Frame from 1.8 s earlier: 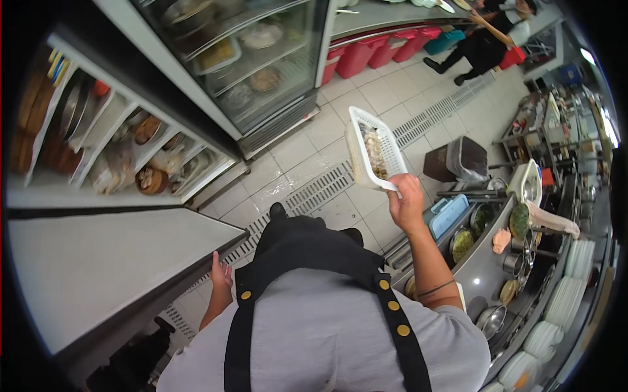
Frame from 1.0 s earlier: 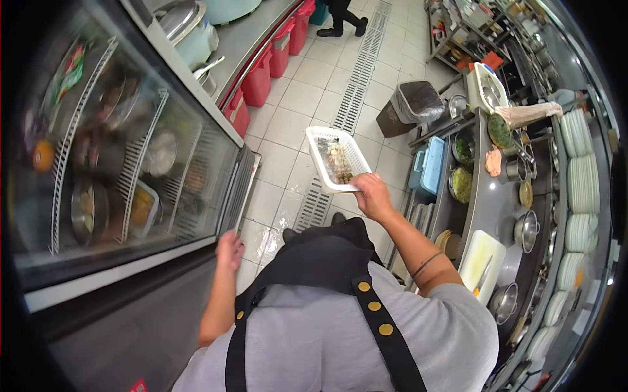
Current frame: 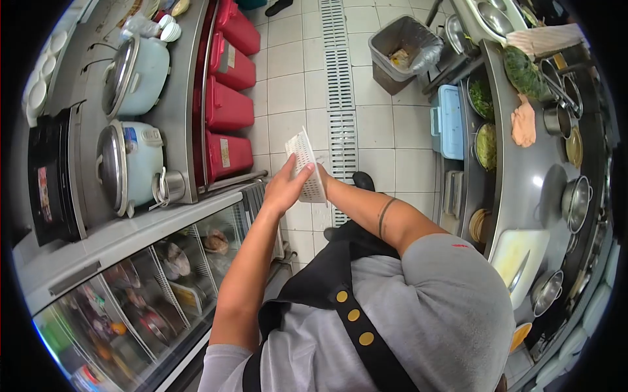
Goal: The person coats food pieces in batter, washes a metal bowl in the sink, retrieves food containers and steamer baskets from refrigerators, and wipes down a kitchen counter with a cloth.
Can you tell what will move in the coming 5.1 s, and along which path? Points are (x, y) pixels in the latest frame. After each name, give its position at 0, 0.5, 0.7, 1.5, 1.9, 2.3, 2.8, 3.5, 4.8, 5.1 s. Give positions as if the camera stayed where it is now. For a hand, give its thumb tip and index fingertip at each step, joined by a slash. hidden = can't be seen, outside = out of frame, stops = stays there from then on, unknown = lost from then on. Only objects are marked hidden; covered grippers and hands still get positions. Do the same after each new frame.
white plastic basket: (306, 167) (310, 154) (305, 154) (256, 207) (238, 229) (229, 255) (209, 268) (197, 231) (164, 117) (165, 117)
bunch of raw shrimp: hidden hidden hidden hidden hidden (224, 255) (204, 260) (193, 223) (161, 121) (161, 121)
clear plastic wrap: hidden hidden hidden hidden hidden hidden (213, 276) (199, 240) (159, 116) (163, 116)
left hand: (309, 166)/(290, 158) (311, 151)/(297, 147) (306, 153)/(291, 148) (254, 226)/(240, 206) (223, 242)/(217, 228) (225, 275)/(233, 263) (232, 275)/(223, 271) (217, 237)/(213, 234) (161, 120)/(163, 122) (170, 118)/(169, 118)
right hand: (297, 158)/(284, 164) (304, 145)/(288, 151) (298, 145)/(283, 153) (255, 195)/(251, 202) (230, 216)/(231, 223) (243, 266)/(241, 263) (221, 239)/(206, 247) (205, 205)/(187, 210) (171, 103)/(171, 103) (171, 100)/(170, 99)

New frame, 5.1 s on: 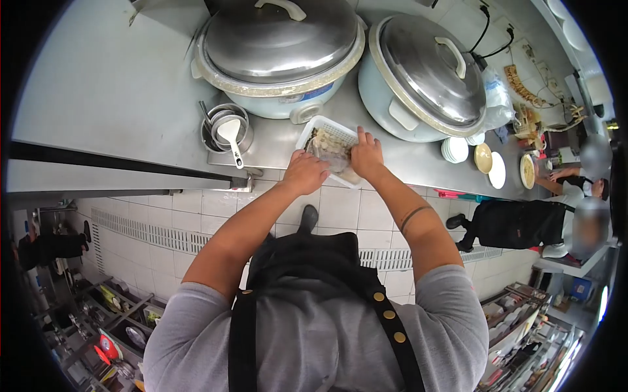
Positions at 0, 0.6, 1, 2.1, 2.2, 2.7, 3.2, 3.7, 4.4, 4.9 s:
white plastic basket: (332, 151) (331, 151) (338, 151) (337, 150) (337, 152) (337, 154) (334, 156) (333, 152) (339, 157) (228, 253)
glass refrigerator door: (78, 186) (78, 186) (78, 186) (78, 186) (78, 186) (78, 186) (78, 186) (78, 186) (78, 186) (44, 251)
bunch of raw shrimp: (330, 144) (330, 144) (330, 138) (398, 163) (396, 161) (375, 146) (347, 143) (331, 152) (337, 159) (223, 256)
clear plastic wrap: (333, 159) (334, 159) (338, 154) (346, 154) (346, 155) (340, 158) (331, 161) (331, 161) hidden hidden
left hand: (325, 175)/(326, 167) (324, 170)/(322, 169) (324, 169)/(322, 169) (335, 155)/(342, 145) (333, 161)/(339, 149) (325, 167)/(323, 168) (313, 139)/(318, 136) (288, 173)/(290, 164) (38, 196)/(41, 206) (75, 333)/(61, 314)
right hand: (355, 160)/(359, 153) (351, 150)/(355, 142) (360, 137)/(360, 134) (425, 168)/(426, 164) (423, 167)/(424, 163) (403, 147)/(406, 143) (377, 142)/(378, 137) (357, 153)/(355, 143) (366, 176)/(365, 166) (262, 278)/(257, 258)

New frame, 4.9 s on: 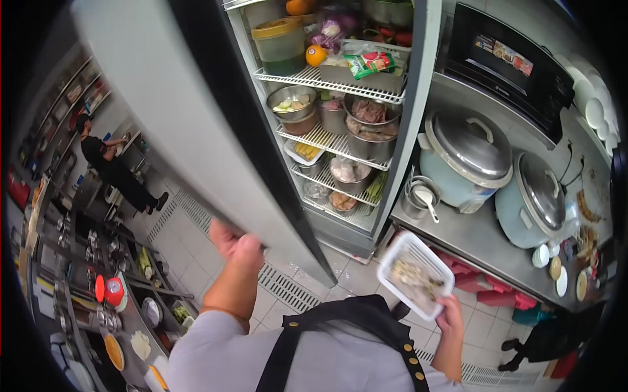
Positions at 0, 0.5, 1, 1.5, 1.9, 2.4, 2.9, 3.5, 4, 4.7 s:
white plastic basket: (415, 275) (308, 116) (273, 91) (275, 93) hidden hidden hidden hidden hidden hidden
glass refrigerator door: (206, 147) (132, 169) (126, 161) (140, 149) (287, 191) (352, 202) hidden hidden hidden hidden
bunch of raw shrimp: (414, 275) (310, 116) hidden hidden hidden hidden hidden hidden hidden hidden
left hand: (247, 235)/(235, 200) (143, 271)/(129, 232) (146, 270)/(134, 233) (183, 273)/(155, 234) (354, 224)/(304, 190) (387, 109)/(355, 86) (424, 234)/(409, 222) (539, 346)/(541, 341) outside unknown
right hand: (439, 299)/(437, 285) (322, 132)/(323, 131) (268, 93)/(264, 100) (270, 147)/(271, 148) (393, 325)/(398, 327) outside outside outside outside unknown

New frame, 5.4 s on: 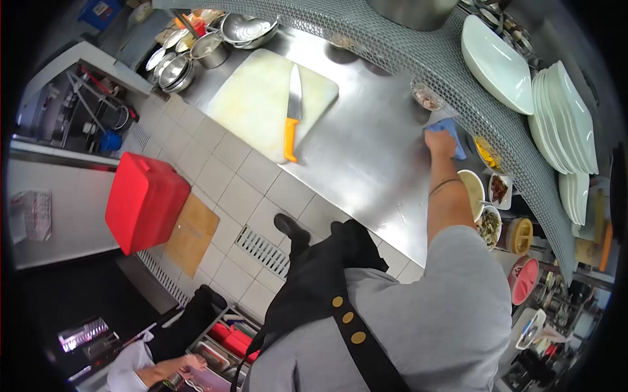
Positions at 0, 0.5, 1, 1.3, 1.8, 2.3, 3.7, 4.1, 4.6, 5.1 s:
blue cloth: (449, 137) (358, 121) (319, 153) (412, 239) (390, 211) (380, 166) (316, 177) stops
left hand: (267, 330)/(265, 328) (174, 213)/(174, 210) (222, 212)/(225, 205) (231, 223)/(233, 217) (238, 230)/(237, 225) (218, 217)/(218, 212) (195, 200)/(197, 201) (197, 192)/(198, 191) (197, 197)/(199, 196) (196, 197)/(198, 196)
right hand: (431, 134)/(444, 136) (351, 150)/(361, 133) (311, 190)/(314, 170) (385, 251)/(400, 236) (397, 236)/(416, 220) (352, 168)/(373, 156) (315, 181)/(327, 171) (318, 181)/(330, 171) (318, 181)/(329, 171) (320, 170)/(327, 167)

